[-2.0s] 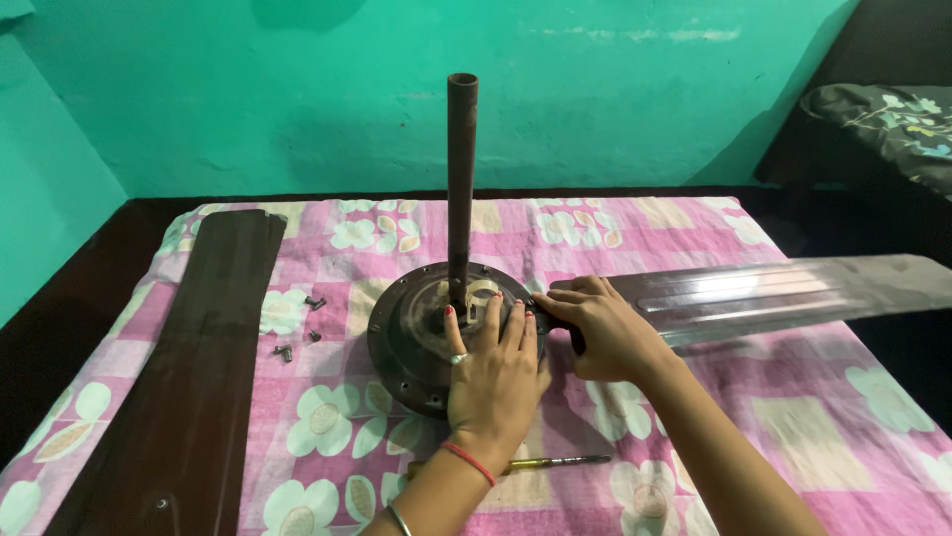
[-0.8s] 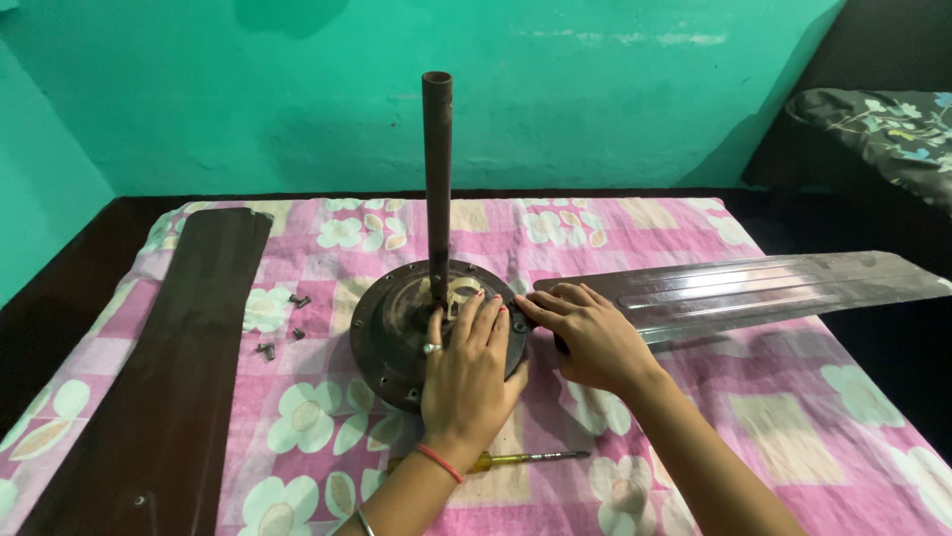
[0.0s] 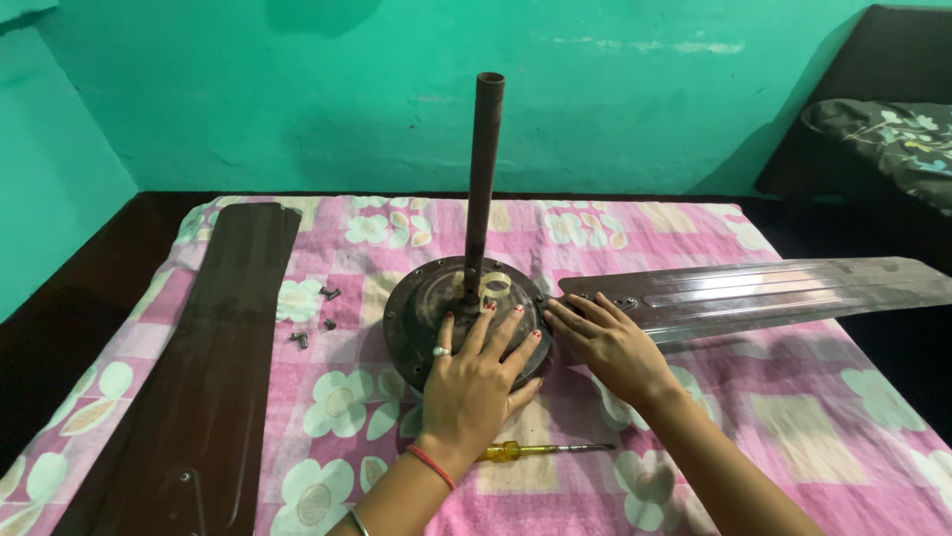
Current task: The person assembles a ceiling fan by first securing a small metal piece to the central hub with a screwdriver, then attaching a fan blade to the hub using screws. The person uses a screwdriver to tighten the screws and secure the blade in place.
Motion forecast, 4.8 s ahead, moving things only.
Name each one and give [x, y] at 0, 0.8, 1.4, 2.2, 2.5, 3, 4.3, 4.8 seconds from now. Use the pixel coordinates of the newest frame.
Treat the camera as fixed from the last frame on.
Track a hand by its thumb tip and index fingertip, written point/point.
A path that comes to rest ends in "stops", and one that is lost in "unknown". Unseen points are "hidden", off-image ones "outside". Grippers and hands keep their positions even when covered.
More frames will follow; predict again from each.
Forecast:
yellow-handled screwdriver: [512, 451] [512, 451] [512, 451] [512, 451] [512, 451] [512, 451] [496, 376] [471, 266]
small dark screw: [329, 325] [329, 325] [313, 326] [294, 328] hidden hidden [541, 312] [543, 320]
left hand: [539, 383]/[535, 335] [538, 385]/[536, 338] [386, 297]/[371, 279] [268, 339]/[260, 308] [270, 332]/[272, 309] [429, 367]/[432, 374] [483, 380]/[479, 342] [467, 265]/[439, 216]
right hand: [574, 352]/[544, 311] [575, 351]/[544, 313] [534, 337]/[519, 313] [332, 331]/[321, 326] [331, 331]/[319, 328] [477, 334]/[466, 322] [552, 317]/[548, 307] [549, 319]/[547, 302]

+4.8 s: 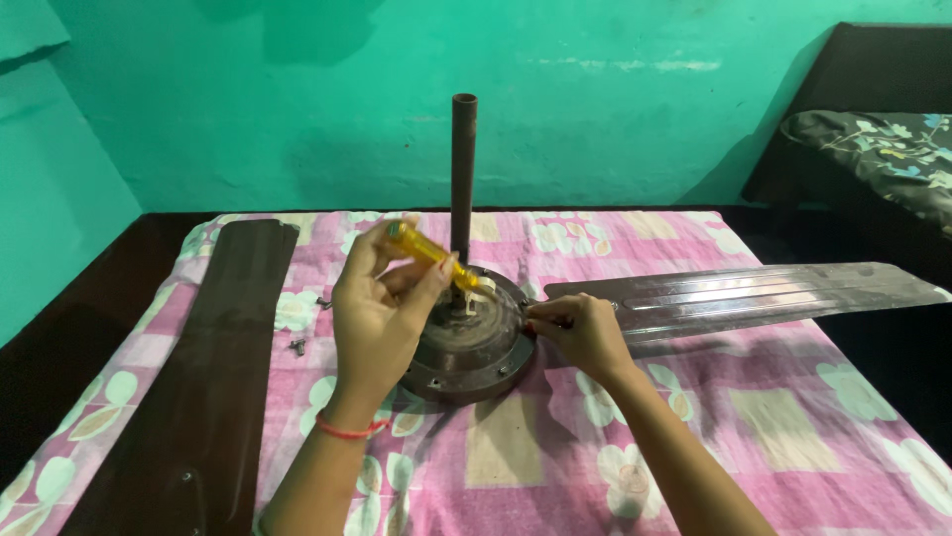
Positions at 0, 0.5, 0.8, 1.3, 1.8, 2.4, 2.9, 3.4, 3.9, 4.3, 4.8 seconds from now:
yellow-handled screwdriver: [458, 274] [502, 255] [510, 248] [532, 226] [550, 222] [545, 219] [547, 221] [534, 222] [547, 225] [536, 224] [537, 223]
left hand: [443, 267]/[416, 222] [514, 239]/[487, 190] [532, 227]/[507, 177] [565, 212]/[557, 140] [567, 214]/[566, 144] [564, 207]/[566, 134] [568, 216]/[568, 145] [554, 208]/[558, 132] [571, 220]/[565, 142] [559, 216]/[555, 139] [564, 211]/[563, 139]

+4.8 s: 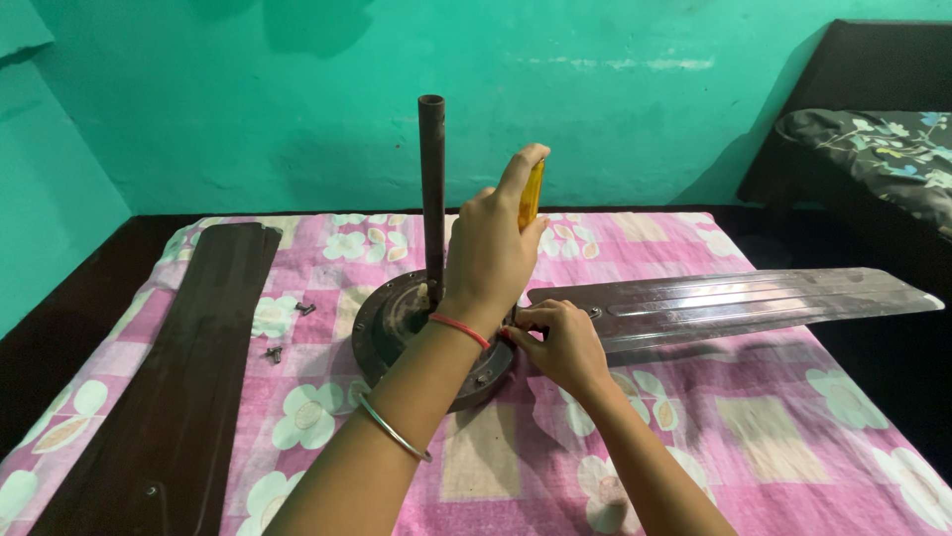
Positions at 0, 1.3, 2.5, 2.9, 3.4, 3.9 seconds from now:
right hand: [509, 331]/[515, 321] [533, 346]/[518, 324] [583, 330]/[566, 306] stops

